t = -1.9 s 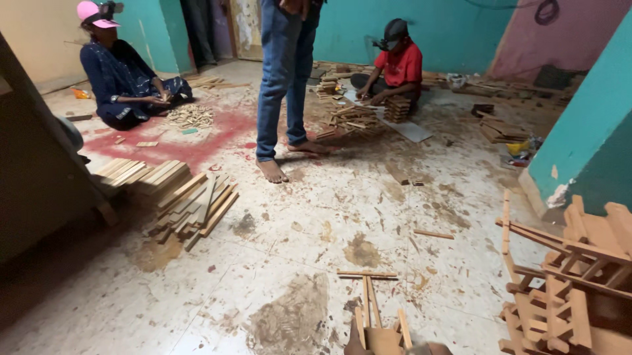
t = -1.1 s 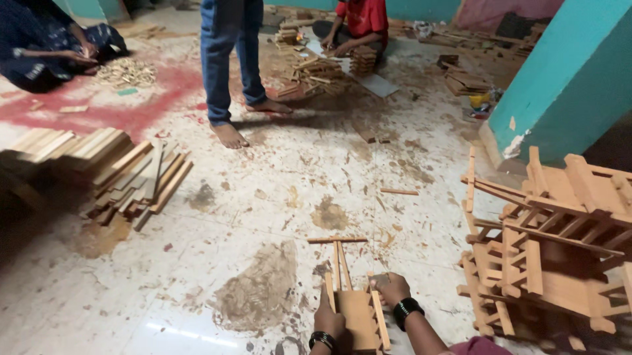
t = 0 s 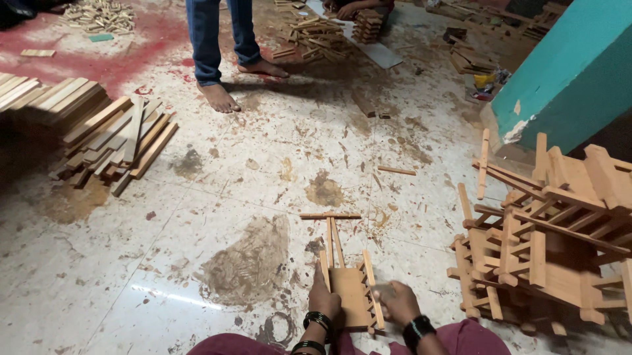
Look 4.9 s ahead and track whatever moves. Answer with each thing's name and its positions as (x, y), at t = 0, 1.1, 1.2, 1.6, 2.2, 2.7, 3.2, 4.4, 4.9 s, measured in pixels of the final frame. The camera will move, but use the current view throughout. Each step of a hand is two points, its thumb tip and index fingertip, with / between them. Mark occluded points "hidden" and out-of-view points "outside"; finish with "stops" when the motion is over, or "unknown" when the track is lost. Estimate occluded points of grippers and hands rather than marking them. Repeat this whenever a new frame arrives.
small wooden toy cart: (349, 293) (350, 293) (350, 294) (347, 292) (359, 296) (361, 301) (362, 310) (379, 317) (382, 318)
small piece of sandpaper: (383, 291) (390, 308) (388, 299) (377, 270) (398, 288) (401, 292) (402, 301) (396, 279) (403, 282)
left hand: (330, 296)/(315, 257) (333, 296)/(316, 259) (333, 298)/(316, 261) (339, 284)/(300, 267) (347, 271)/(323, 271) (353, 263)/(327, 258) (357, 273)/(345, 274) (366, 288)/(358, 283) (371, 291)/(359, 284)
right hand: (374, 290)/(377, 289) (381, 311)/(382, 310) (380, 302)/(381, 298) (369, 265)/(379, 263) (389, 282)/(390, 283) (391, 279)/(391, 276) (392, 298)/(392, 296) (389, 280)/(394, 279) (396, 282)/(401, 282)

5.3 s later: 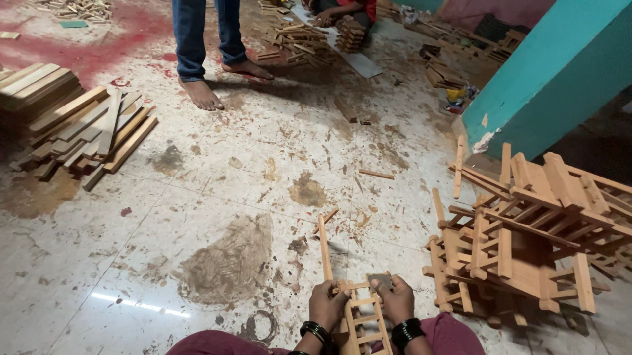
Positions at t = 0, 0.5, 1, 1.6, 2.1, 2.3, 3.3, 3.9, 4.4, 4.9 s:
small piece of sandpaper: (379, 281) (375, 275) (370, 271) (373, 283) (375, 292) (372, 283) (374, 286) (371, 277) stops

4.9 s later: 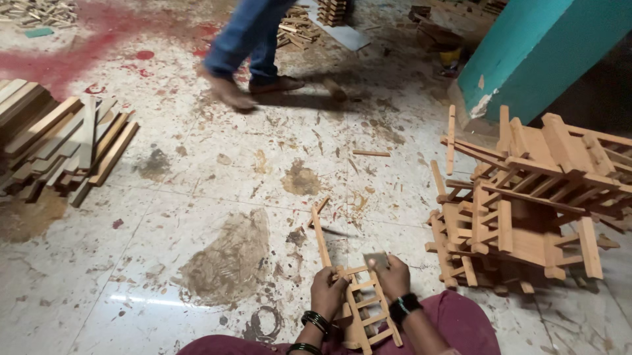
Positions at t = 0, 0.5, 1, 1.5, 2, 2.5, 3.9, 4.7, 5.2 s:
small piece of sandpaper: (375, 260) (374, 253) (373, 251) (375, 251) (378, 256) (383, 266) (387, 275) (354, 271) (351, 269)
left hand: (348, 275)/(341, 274) (350, 274)/(342, 270) (350, 273)/(341, 270) (351, 273)/(342, 268) (351, 274)/(344, 270) (352, 273)/(344, 266) (348, 267)/(341, 268) (344, 269)/(345, 259) (344, 271)/(345, 261)
right hand: (371, 258)/(374, 260) (371, 253)/(374, 256) (368, 251)/(374, 254) (369, 251)/(372, 251) (373, 254)/(374, 252) (377, 266)/(379, 263) (378, 270)/(377, 274) (346, 272)/(361, 274) (351, 274)/(363, 276)

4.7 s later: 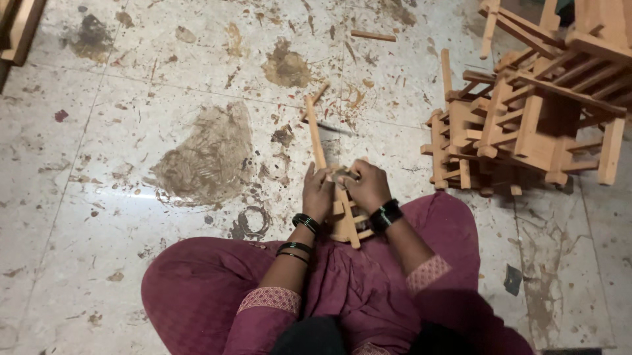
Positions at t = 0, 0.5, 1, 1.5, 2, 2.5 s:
small wooden toy cart: (347, 205) (347, 208) (316, 187) (323, 204) (341, 209) (341, 205)
left hand: (334, 170)/(335, 160) (333, 173)/(335, 163) (340, 144)/(343, 136) (320, 167)/(323, 158) (327, 170)/(328, 160) (330, 168)/(329, 159)
right hand: (336, 174)/(352, 175) (342, 175)/(354, 177) (317, 177)/(326, 173) (317, 172)/(327, 176) (328, 180)/(339, 178) (334, 173)/(347, 174)

